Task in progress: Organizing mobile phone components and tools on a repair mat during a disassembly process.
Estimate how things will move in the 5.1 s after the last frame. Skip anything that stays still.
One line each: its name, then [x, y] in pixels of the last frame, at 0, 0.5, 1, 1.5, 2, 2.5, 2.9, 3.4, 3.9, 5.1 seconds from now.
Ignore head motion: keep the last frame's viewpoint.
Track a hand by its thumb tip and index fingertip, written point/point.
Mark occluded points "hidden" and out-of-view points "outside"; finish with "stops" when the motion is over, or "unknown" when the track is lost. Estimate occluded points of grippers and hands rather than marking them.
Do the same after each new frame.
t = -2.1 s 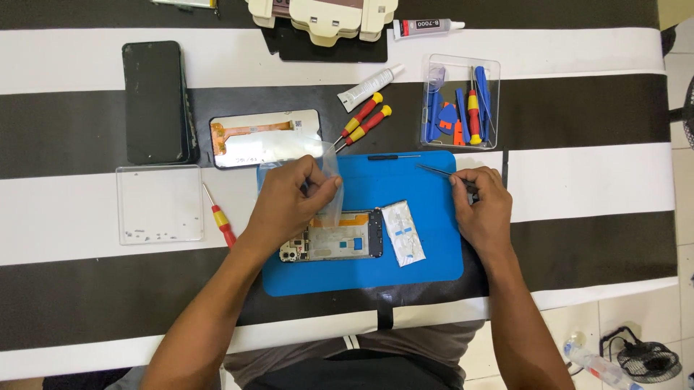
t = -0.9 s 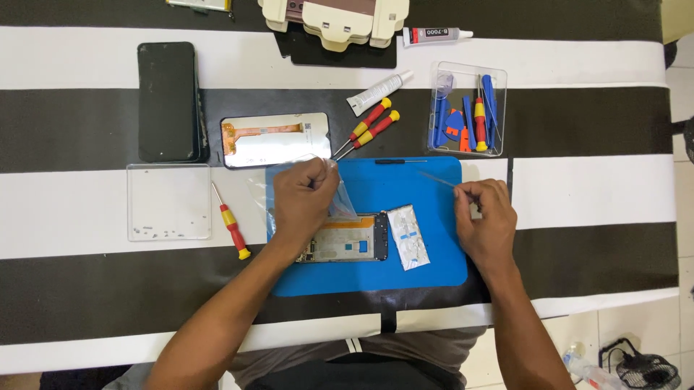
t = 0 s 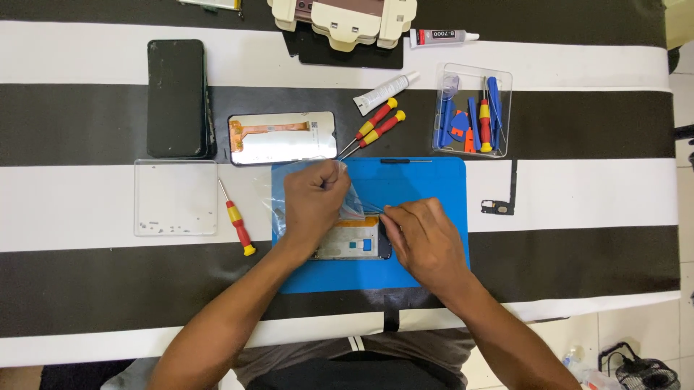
clear plastic zip bag: [334, 200] [336, 200] [334, 197] [331, 194] [331, 186] [330, 186] [340, 181] [340, 182] [315, 179] [313, 146]
metal tweezers: [380, 212] [377, 211] [377, 201] [398, 195] [399, 192] [410, 188] [438, 182] stops
small white flex strip: hidden hidden hidden hidden hidden hidden hidden [337, 210] [330, 185] hidden
left hand: [343, 168]/[332, 196] [340, 167]/[333, 194] [359, 168]/[339, 194] [358, 168]/[344, 193] [361, 197]/[360, 185] [361, 201]/[360, 191] [359, 181]/[358, 176] [338, 152]/[336, 135] [287, 133]/[287, 135] [288, 87]/[290, 91]
right hand: [384, 215]/[384, 211] [385, 218]/[381, 213] [387, 207]/[380, 202] [406, 197]/[401, 190] [404, 194]/[402, 189] [416, 190]/[414, 184] [445, 187]/[444, 178] [370, 203]/[371, 199] [373, 160]/[369, 162] [344, 117]/[344, 91]

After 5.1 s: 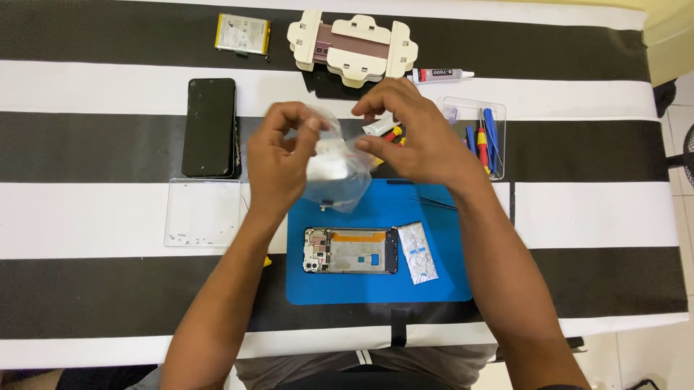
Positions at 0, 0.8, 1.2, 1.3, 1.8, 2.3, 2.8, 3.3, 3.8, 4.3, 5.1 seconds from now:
clear plastic zip bag: [331, 165] [320, 149] [303, 136] [302, 128] [219, 26] [220, 59] stops
metal tweezers: [438, 204] [438, 204] [438, 204] [438, 204] [438, 204] [438, 204] [445, 206] [458, 211] [445, 215] [442, 223] [347, 257]
left hand: [312, 116]/[312, 119] [301, 108]/[300, 120] [266, 80]/[265, 91] [265, 69]/[261, 81] outside/[165, 8] [149, 42]/[133, 22] [312, 226]/[321, 207] [322, 280]/[329, 222] [326, 276]/[335, 225] [325, 275]/[333, 232] [326, 275]/[332, 231]
right hand: [357, 140]/[358, 119] [333, 138]/[348, 141] [323, 139]/[354, 141] [327, 134]/[359, 136] [466, 186]/[468, 191] [495, 200]/[494, 208] [456, 213]/[455, 205] [465, 219]/[467, 211] [444, 220]/[446, 210] [437, 231]/[437, 224] [363, 255]/[355, 257]

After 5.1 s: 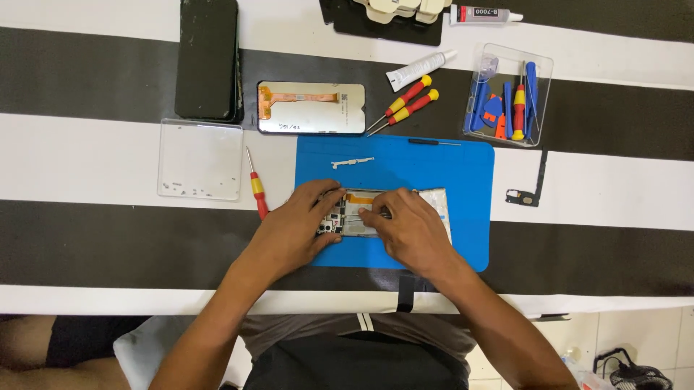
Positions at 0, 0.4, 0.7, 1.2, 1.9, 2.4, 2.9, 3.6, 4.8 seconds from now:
metal tweezers: [360, 220] [358, 217] [360, 218] [382, 177] [390, 176] [420, 163] [471, 183] [473, 185] [475, 187]
left hand: [335, 238]/[344, 191] [335, 238]/[343, 192] [334, 237]/[344, 190] [335, 208]/[353, 181] [359, 178]/[357, 174] [351, 173]/[354, 170] [319, 209]/[325, 196] [343, 233]/[346, 211] [337, 234]/[345, 213]
right hand: [375, 219]/[367, 220] [372, 218]/[365, 223] [372, 217]/[367, 222] [388, 178]/[383, 177] [396, 176]/[390, 175] [426, 165]/[420, 160] [471, 185]/[467, 175] stops

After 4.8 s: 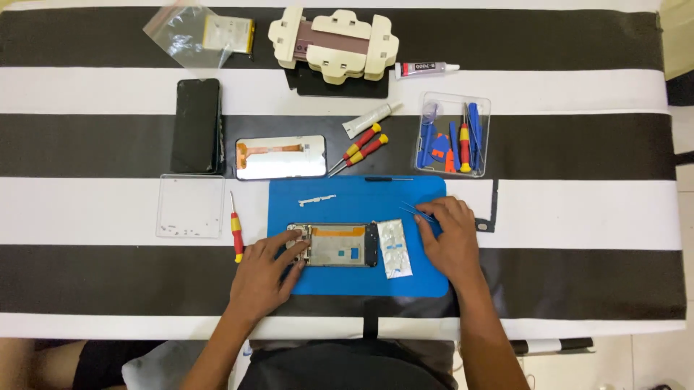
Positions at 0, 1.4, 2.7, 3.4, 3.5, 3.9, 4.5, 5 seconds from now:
clear plastic zip bag: [190, 35] [190, 35] [190, 35] [190, 35] [190, 35] [190, 35] [190, 35] [179, 22]
silver foil battery with blue marks: [394, 248] [391, 241] [367, 252] [390, 252] [395, 252] [421, 217] [195, 61] [202, 40]
opened phone chassis: [333, 245] [332, 244] [331, 250] [332, 249] [334, 252] [333, 264] stops
left hand: [301, 261]/[308, 242] [312, 273]/[302, 225] [303, 265]/[311, 252] [305, 272]/[304, 234] [306, 275]/[304, 234] [306, 279]/[307, 239] [189, 69]/[177, 77] [177, 39]/[149, 31]
right hand: [418, 212]/[415, 207] [390, 261]/[410, 238] [388, 271]/[380, 237] [406, 275]/[401, 242] [411, 273]/[409, 240] [429, 240]/[434, 206] [420, 254]/[430, 223] [460, 272]/[465, 258]

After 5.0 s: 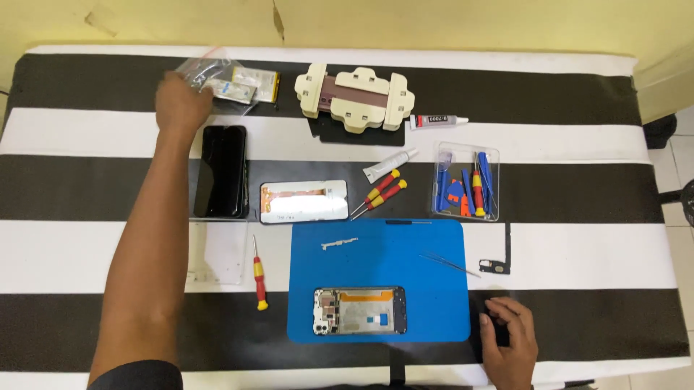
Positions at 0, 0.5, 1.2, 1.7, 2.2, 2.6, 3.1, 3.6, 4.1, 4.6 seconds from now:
clear plastic zip bag: [211, 76] [193, 75] [187, 97] stops
silver foil battery with blue marks: [230, 91] [206, 82] [202, 97] stops
yellow-edged battery: [256, 83] [256, 83] [256, 83] [256, 83] [256, 83] [256, 83] [256, 83] [256, 83] [260, 98] [248, 86]
left hand: [207, 90]/[181, 82] [199, 88]/[174, 76] [250, 243]/[262, 225] [315, 322]/[324, 303] [290, 314]/[297, 300] [267, 236]/[274, 221] [252, 165]/[257, 152] [235, 103]/[264, 74] [255, 113]/[272, 70] [239, 81]/[246, 72]
right hand: [484, 316]/[488, 302] [481, 311]/[485, 297] [481, 296]/[485, 285] outside [464, 328]/[464, 291] [433, 314]/[430, 298] [417, 304]/[416, 294] [421, 300]/[418, 295] stops

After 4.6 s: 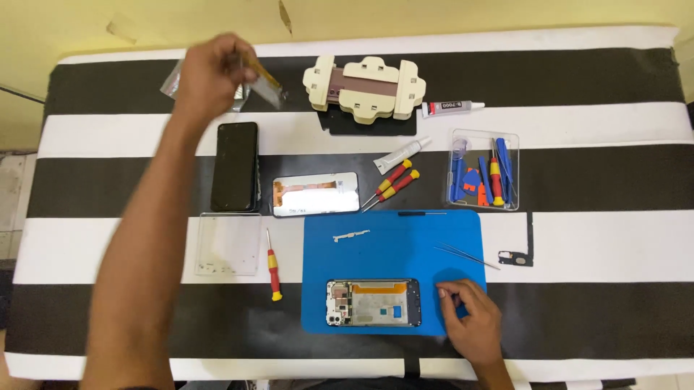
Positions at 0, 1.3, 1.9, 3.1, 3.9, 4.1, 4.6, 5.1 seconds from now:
yellow-edged battery: [260, 81] [363, 328] [386, 306] [399, 282] [372, 303] [381, 303] [376, 307] [404, 280]
left hand: [251, 77]/[257, 68] [358, 306]/[354, 303] [364, 310]/[363, 302] [337, 275]/[346, 249] [341, 306]/[352, 292] [330, 308]/[340, 296] [341, 319]/[346, 308] [339, 317]/[346, 305]
right hand: [442, 292]/[439, 287] [377, 357]/[381, 295] [411, 300]/[404, 287] [424, 271]/[414, 265] [402, 314]/[401, 306] [400, 313]/[403, 308] [398, 318]/[393, 316] [427, 298]/[436, 290]

